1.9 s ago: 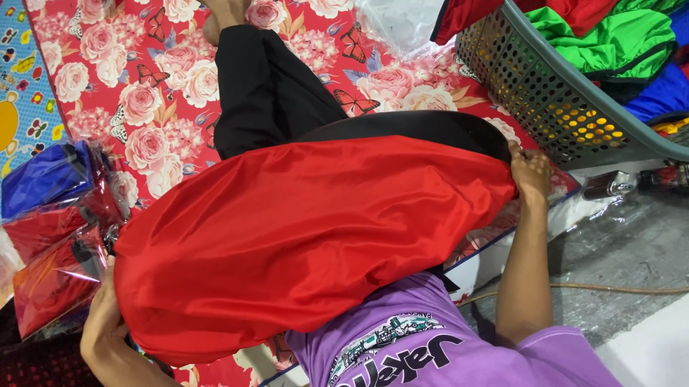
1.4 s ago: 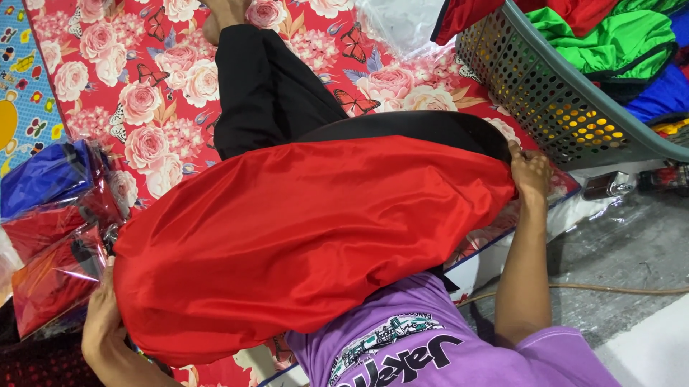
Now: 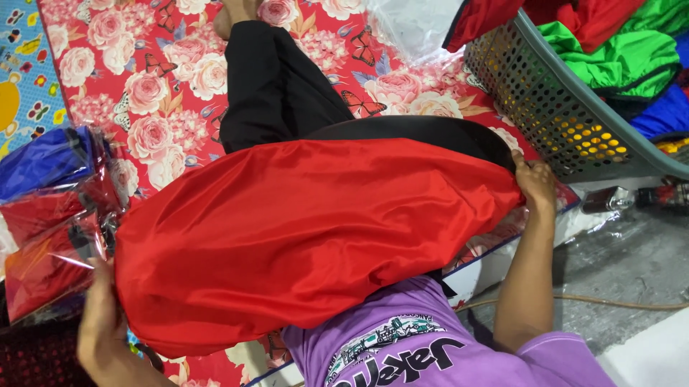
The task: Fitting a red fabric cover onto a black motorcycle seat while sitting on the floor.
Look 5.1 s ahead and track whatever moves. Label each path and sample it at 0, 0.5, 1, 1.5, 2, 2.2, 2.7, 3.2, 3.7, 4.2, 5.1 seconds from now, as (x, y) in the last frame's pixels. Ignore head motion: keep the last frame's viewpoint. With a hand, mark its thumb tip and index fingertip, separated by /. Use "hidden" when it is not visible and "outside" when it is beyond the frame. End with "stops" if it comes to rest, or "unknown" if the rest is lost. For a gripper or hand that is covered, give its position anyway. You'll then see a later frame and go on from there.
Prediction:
red fabric seat cover: (307, 239) (277, 248) (256, 270) (250, 261) (274, 255) (291, 252) (341, 226) (356, 192) (355, 190) (342, 208) (303, 227)
black motorcycle seat: (409, 130) (365, 130) (333, 135) (351, 140) (367, 137) (374, 139) (340, 119) stops
left hand: (94, 257)/(134, 248) outside (61, 351)/(105, 347) (59, 308)/(85, 293) (82, 268)/(68, 261) (279, 220)/(279, 188) (508, 150)/(483, 168) (478, 73)/(476, 72) (465, 66)/(457, 70) (487, 104)/(484, 116) (501, 91)/(501, 87)
right hand: (517, 149)/(532, 165) (493, 134)/(490, 135) (450, 122)/(457, 126) (471, 145)/(475, 151) (485, 139)/(488, 144) (499, 140)/(501, 147) (592, 124)/(570, 124) (498, 136)/(494, 139) (536, 137)/(532, 142) (545, 153)/(554, 141) (561, 140)/(541, 129)

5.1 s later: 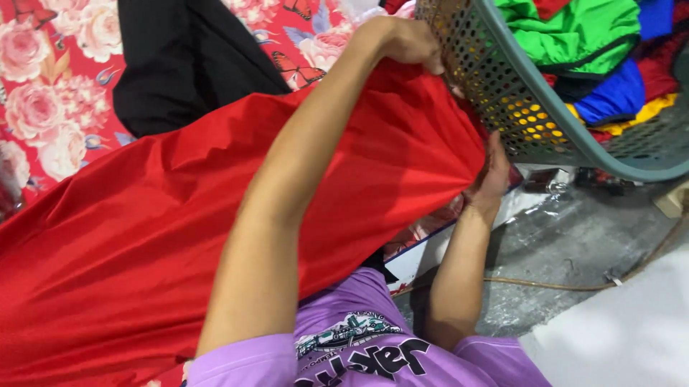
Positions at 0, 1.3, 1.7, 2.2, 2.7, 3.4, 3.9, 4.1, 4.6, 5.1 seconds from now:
red fabric seat cover: (215, 231) (285, 205) (242, 199) (244, 189) (286, 195) (285, 187) (273, 194) (269, 198) (273, 208) (267, 218)
left hand: (436, 71)/(439, 64) (403, 56)/(398, 58) (397, 63)/(385, 74) (382, 62)/(390, 73) (389, 33)/(391, 42) (383, 41)/(381, 46) (398, 59)/(393, 60) (389, 58)/(390, 65) (391, 90)/(394, 97) (382, 94)/(384, 104)
right hand: (494, 132)/(477, 117) (465, 153)/(463, 151) (463, 154)/(458, 151) (458, 143)/(454, 148) (484, 142)/(484, 135) (470, 131)/(463, 132) (454, 139)/(443, 138) (471, 115)/(468, 119) (452, 128)/(457, 128) (442, 138)/(450, 138)

